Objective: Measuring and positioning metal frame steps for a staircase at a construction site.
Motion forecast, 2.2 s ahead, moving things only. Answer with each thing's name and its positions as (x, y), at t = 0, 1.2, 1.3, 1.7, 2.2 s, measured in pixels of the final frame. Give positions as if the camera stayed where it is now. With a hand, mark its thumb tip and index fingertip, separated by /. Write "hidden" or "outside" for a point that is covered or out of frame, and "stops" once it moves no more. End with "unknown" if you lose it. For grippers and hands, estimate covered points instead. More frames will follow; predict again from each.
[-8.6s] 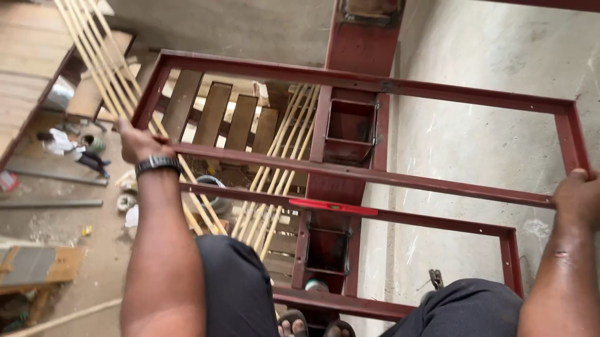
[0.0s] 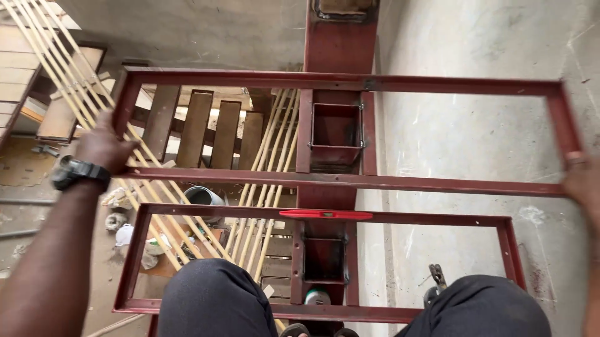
left hand: (139, 145)/(113, 116) (141, 140)/(118, 124) (141, 138)/(122, 129) (149, 142)/(128, 133) (153, 144)/(131, 135)
right hand: (569, 156)/(567, 175) (371, 111)/(360, 120) (370, 114)/(362, 124) stops

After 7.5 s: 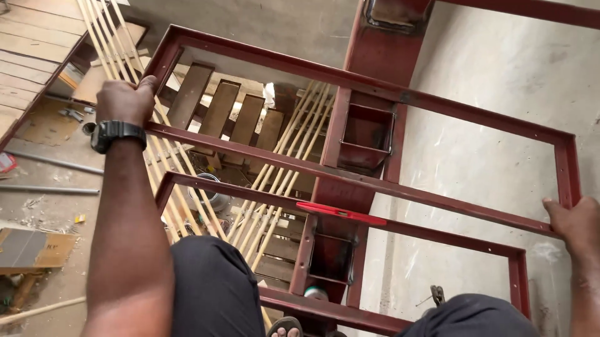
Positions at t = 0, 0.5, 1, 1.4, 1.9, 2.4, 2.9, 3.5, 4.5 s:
left hand: (154, 83)/(143, 107) (159, 90)/(148, 115) (167, 97)/(154, 119) (168, 92)/(157, 112) (169, 88)/(159, 106) (184, 73)/(156, 74) (361, 158)/(369, 137) (359, 156)/(369, 138) (355, 160)/(367, 136)
right hand: (549, 202)/(558, 215) (546, 198)/(564, 210) (566, 198)/(578, 211) (561, 187)/(580, 193) (388, 217)/(403, 146) (401, 188)/(379, 145) (390, 182)/(382, 143) (381, 181)/(389, 145) (385, 185)/(383, 144)

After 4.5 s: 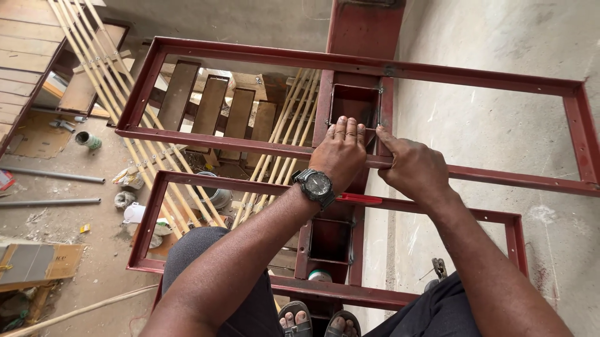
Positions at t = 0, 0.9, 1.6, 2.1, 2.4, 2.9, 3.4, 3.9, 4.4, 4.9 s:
left hand: (351, 148)/(361, 123) (352, 148)/(359, 119) (350, 150)/(360, 125) (352, 147)/(359, 120) (349, 149)/(357, 123) (365, 144)/(363, 142) (360, 149)/(362, 143) (360, 152)/(364, 152) (363, 146)/(366, 143) (359, 155)/(362, 156)
right hand: (383, 171)/(379, 130) (428, 182)/(402, 154) (419, 159)/(411, 136) (431, 155)/(417, 136) (421, 152)/(410, 159) (439, 145)/(432, 122) (467, 168)/(418, 150) (483, 156)/(430, 155) (477, 163)/(425, 160) (476, 164)/(426, 163)

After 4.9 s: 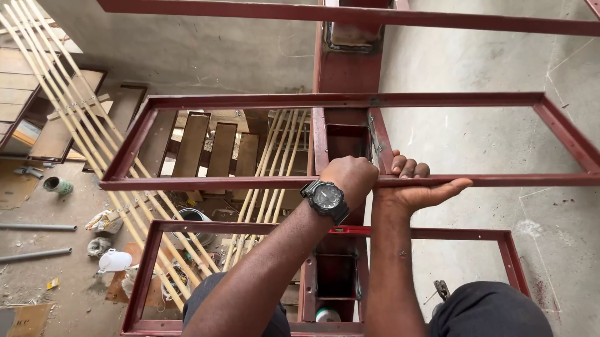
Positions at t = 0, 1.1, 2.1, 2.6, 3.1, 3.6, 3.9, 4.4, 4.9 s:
small red spirit level: (339, 230) (339, 230) (339, 230) (339, 230) (339, 230) (339, 230) (339, 230) (336, 224) (428, 106)
left hand: (357, 186)/(361, 186) (355, 175)/(356, 157) (351, 174)/(357, 154) (353, 171)/(356, 155) (350, 173)/(359, 154) (350, 172)/(352, 155) (354, 172)/(355, 154) (355, 168)/(358, 151) (357, 168)/(359, 153)
right hand: (472, 189)/(423, 190) (455, 202)/(412, 183) (451, 211)/(415, 181) (454, 216)/(425, 190) (558, 215)/(521, 195) (578, 133)/(555, 128) (488, 154)/(480, 160) (345, 229)/(342, 221) (451, 119)/(444, 111)

